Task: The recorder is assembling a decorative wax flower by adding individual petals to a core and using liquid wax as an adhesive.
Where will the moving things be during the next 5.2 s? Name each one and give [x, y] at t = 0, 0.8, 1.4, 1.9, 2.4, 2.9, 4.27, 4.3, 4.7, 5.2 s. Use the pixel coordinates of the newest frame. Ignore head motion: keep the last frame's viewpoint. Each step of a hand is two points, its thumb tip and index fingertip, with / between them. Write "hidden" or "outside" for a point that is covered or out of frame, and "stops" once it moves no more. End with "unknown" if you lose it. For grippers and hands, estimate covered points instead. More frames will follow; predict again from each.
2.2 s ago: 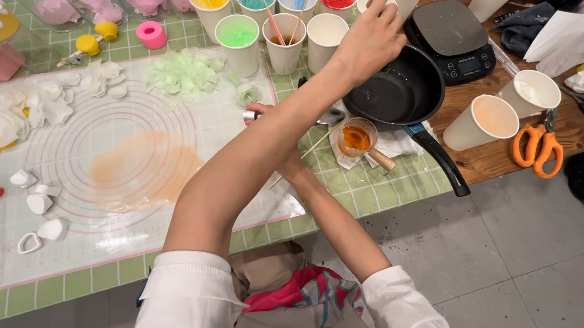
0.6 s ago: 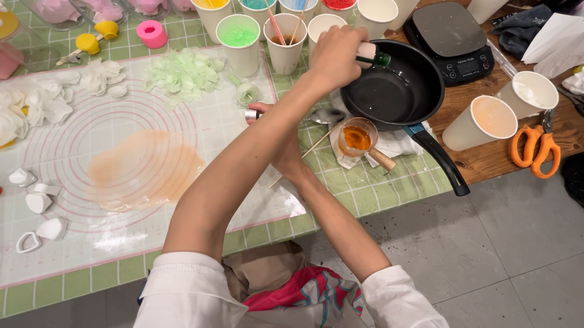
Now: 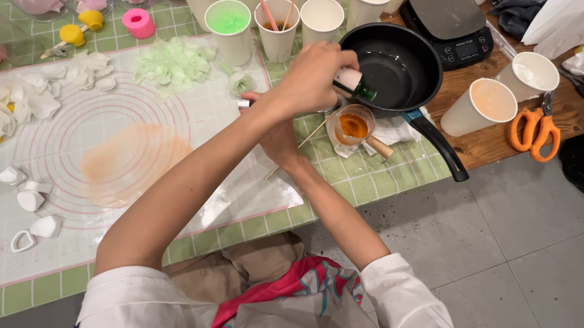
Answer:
silver bottle cap: [244, 105] [245, 101] [245, 101] [246, 101] [246, 102] [245, 101] [243, 102] [244, 101] [249, 97] [276, 83]
left hand: [332, 89]/[352, 73] [361, 91]/[359, 88] [360, 92]/[358, 89] [363, 93]/[359, 90] [360, 91]/[359, 89] [358, 92]/[355, 90] [359, 97]/[356, 97] stops
right hand: [246, 116]/[244, 98] [243, 108]/[245, 90] [243, 108]/[245, 90] [243, 108]/[245, 91] [243, 108]/[245, 91] [243, 108]/[245, 91] [242, 107]/[244, 92] [242, 107]/[244, 92] [249, 102]/[250, 89] [277, 85]/[276, 76]

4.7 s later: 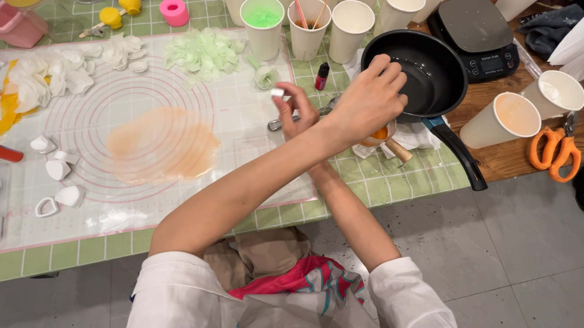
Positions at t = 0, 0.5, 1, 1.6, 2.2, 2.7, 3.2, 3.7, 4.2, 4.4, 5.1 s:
green glass bottle with pale label: hidden hidden hidden hidden hidden [382, 119] [374, 111] [370, 102] [380, 102] [380, 105] [388, 106]
silver bottle cap: [277, 93] [304, 82] [303, 82] [301, 82] [301, 82] [298, 84] [272, 108] [414, 135] [418, 104] [414, 106] [425, 100]
left hand: [387, 105]/[384, 102] [387, 104]/[384, 102] [384, 103]/[382, 100] [383, 101]/[381, 100] [382, 100]/[380, 98] [377, 102]/[380, 98] [367, 97]/[372, 94] [362, 127]/[371, 100] [375, 125]/[383, 102] [377, 126]/[385, 108] [394, 116]/[389, 107]
right hand: [276, 98]/[279, 85] [305, 84]/[305, 75] [301, 86]/[302, 76] [298, 86]/[301, 77] [298, 85]/[302, 76] [295, 86]/[299, 77] [269, 118]/[272, 99] [409, 146]/[410, 126] [416, 114]/[419, 95] [416, 115]/[415, 95] [456, 81]/[436, 77]

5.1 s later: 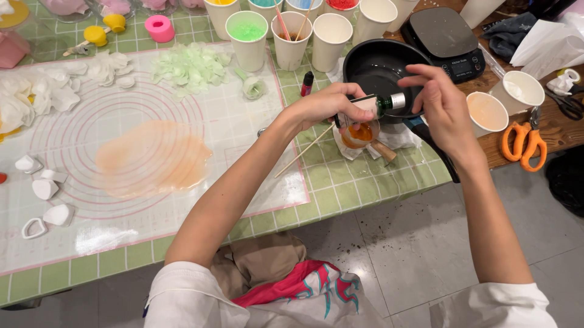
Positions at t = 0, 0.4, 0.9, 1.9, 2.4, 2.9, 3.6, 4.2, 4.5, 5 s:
green glass bottle with pale label: [365, 108] [360, 105] [362, 105] outside hidden hidden hidden hidden hidden hidden
thin wooden stirring stick: [305, 150] [305, 150] [305, 150] [305, 150] [305, 150] [305, 150] [305, 150] [324, 106] [306, 81] [409, 98]
small glass cup with wooden handle: [359, 131] [359, 131] [359, 131] [359, 131] [359, 131] [359, 131] [359, 131] [359, 131] [377, 125] [381, 128]
left hand: [371, 116]/[366, 109] [370, 110]/[363, 106] [368, 117]/[362, 103] outside outside unknown
right hand: [422, 81]/[406, 79] [409, 96]/[405, 71] [394, 98]/[393, 94] [228, 110]/[228, 103] [181, 125]/[182, 117] [219, 144]/[218, 138] [383, 170]/[368, 174] [395, 143]/[406, 136] [392, 144]/[402, 137] [389, 146]/[392, 141]

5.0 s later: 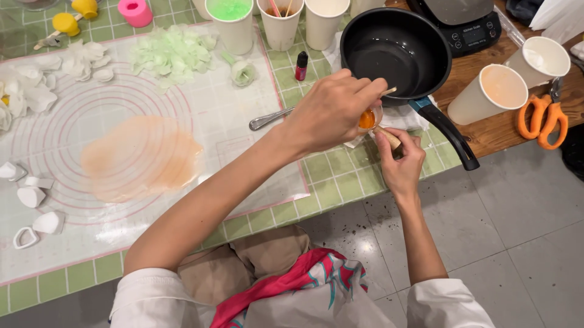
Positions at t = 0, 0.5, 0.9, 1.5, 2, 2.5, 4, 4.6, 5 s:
thin wooden stirring stick: [387, 92] [384, 77] [372, 84] [368, 102] [342, 99] [366, 80] [372, 68] [391, 77] [389, 63]
small glass cup with wooden handle: [368, 118] [369, 117] [364, 117] [363, 119] [359, 116] [359, 116] [355, 115] [361, 120] [356, 118]
left hand: [372, 111]/[379, 90] [386, 92]/[378, 90] [369, 101]/[368, 89] [364, 118]/[370, 113] [351, 91]/[339, 101] [368, 87]/[360, 82] [363, 79]/[355, 79] [377, 95]/[366, 94] [394, 69]/[376, 77]

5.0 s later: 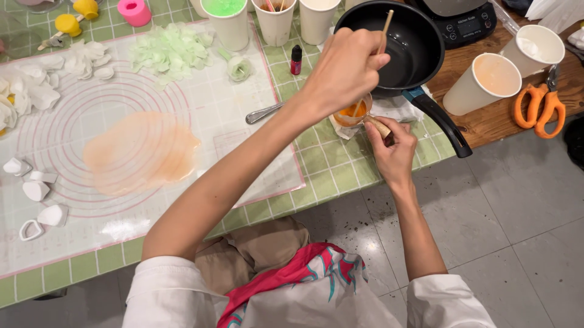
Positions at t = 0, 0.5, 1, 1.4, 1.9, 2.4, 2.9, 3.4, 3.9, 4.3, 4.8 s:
thin wooden stirring stick: [380, 50] [393, 50] [376, 57] [365, 61] [364, 54] [359, 54] [359, 53] [397, 46] [415, 47] [368, 51] [368, 84]
left hand: [384, 56]/[366, 64] [394, 54]/[381, 61] [375, 67]/[366, 69] [374, 54]/[362, 61] [375, 18]/[359, 34] [373, 26]/[357, 36] [376, 41]/[356, 45] [405, 47]/[386, 48] [417, 49]/[401, 52] [381, 44]/[361, 47] [365, 96]/[361, 93]

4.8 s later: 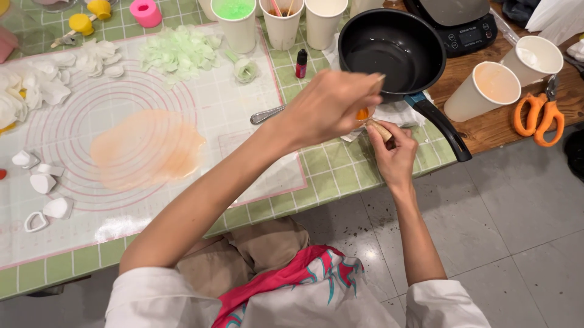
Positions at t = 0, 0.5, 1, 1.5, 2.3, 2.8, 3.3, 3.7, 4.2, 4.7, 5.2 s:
thin wooden stirring stick: [375, 87] [343, 108] [330, 84] [368, 50] [388, 52] [366, 77] [382, 77] [373, 79] [363, 79] [355, 79] [358, 82]
left hand: [371, 100]/[368, 96] [336, 115]/[343, 110] [336, 86]/[330, 87] [366, 63]/[357, 60] [370, 66]/[367, 64] [376, 73]/[363, 74] [381, 80]/[380, 81] [375, 79]/[375, 82] [365, 81]/[363, 85] stops

